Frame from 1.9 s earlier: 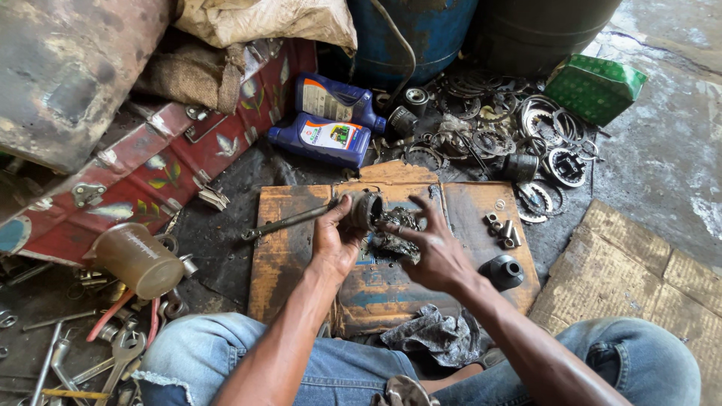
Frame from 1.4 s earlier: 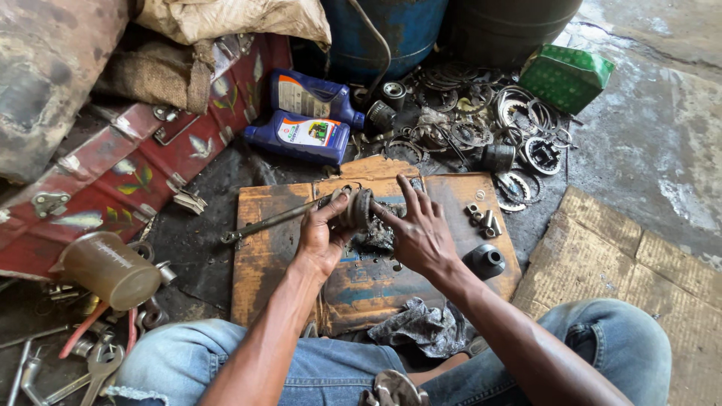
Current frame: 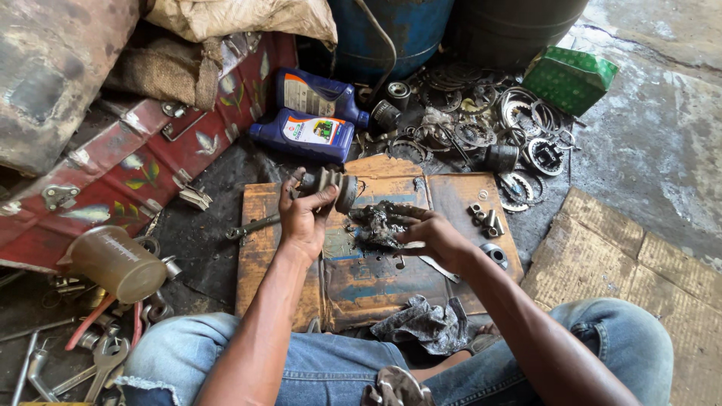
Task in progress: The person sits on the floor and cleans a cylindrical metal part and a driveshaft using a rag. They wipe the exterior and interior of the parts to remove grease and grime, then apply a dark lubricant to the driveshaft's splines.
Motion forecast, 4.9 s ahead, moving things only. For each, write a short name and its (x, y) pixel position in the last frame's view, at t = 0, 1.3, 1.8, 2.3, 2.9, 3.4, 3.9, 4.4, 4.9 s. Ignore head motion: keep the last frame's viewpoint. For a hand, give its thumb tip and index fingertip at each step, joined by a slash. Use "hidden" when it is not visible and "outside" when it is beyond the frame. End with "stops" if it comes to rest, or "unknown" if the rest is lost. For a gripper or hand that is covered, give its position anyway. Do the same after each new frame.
cylindrical metal joint housing with rubber boot: (331, 188) (335, 190) (340, 202) (341, 203) (342, 201) (339, 200) (340, 201) (344, 199) (347, 207)
left hand: (331, 188)/(305, 167) (332, 186)/(320, 180) (335, 195)/(325, 184) (335, 195)/(333, 189) (325, 184)/(331, 184) (323, 184)/(328, 181) (322, 184)/(329, 182) (321, 185)/(341, 185) (329, 194)/(342, 191)
right hand: (403, 239)/(390, 211) (406, 259)/(398, 250) (393, 243)/(390, 224) (397, 235)/(393, 215) (399, 224)/(400, 211) (387, 234)/(390, 216) (377, 248)/(370, 236) (378, 237)/(386, 207) (397, 227)/(411, 210)

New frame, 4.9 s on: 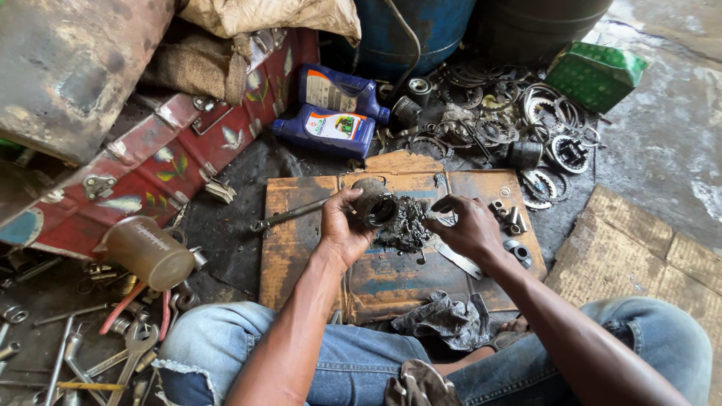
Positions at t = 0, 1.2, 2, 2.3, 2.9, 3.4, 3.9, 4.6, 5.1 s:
cylindrical metal joint housing with rubber boot: (373, 204) (387, 209) (349, 188) (355, 189) (360, 188) (372, 196) (377, 195) (359, 202) (363, 231)
left hand: (356, 191)/(369, 189) (387, 195)/(382, 191) (329, 178)/(336, 175) (334, 174)/(344, 176) (337, 176)/(353, 174) (371, 194)/(366, 183) (385, 200)/(345, 174) (376, 216)/(344, 168) (356, 252)/(346, 190)
right hand: (422, 225)/(435, 209) (397, 262)/(393, 230) (423, 254)/(414, 226) (406, 251)/(412, 234) (391, 240)/(403, 218) (404, 240)/(403, 202) (402, 259)/(384, 221) (416, 253)/(414, 232) (448, 307)/(428, 280)

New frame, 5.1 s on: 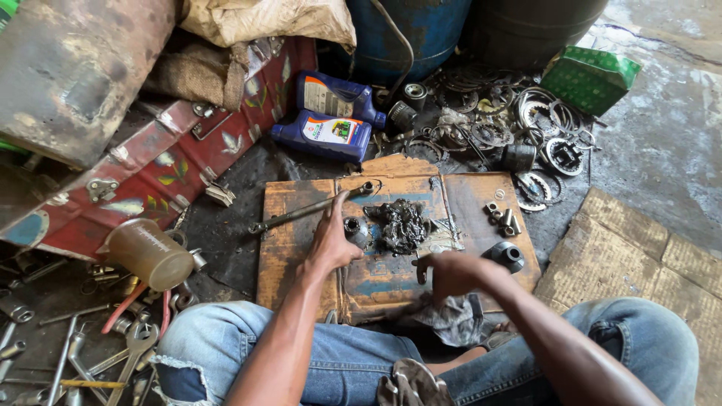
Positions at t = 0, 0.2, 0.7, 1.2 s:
greasy grey rag: (447, 317) (417, 267) (392, 214) (382, 218)
left hand: (349, 254)/(340, 192) (373, 227)/(356, 188) (375, 200)/(382, 212) (388, 195)/(363, 196)
right hand: (440, 307)/(421, 280) (440, 257)/(419, 228) (434, 203)/(435, 178) (421, 194)/(413, 184)

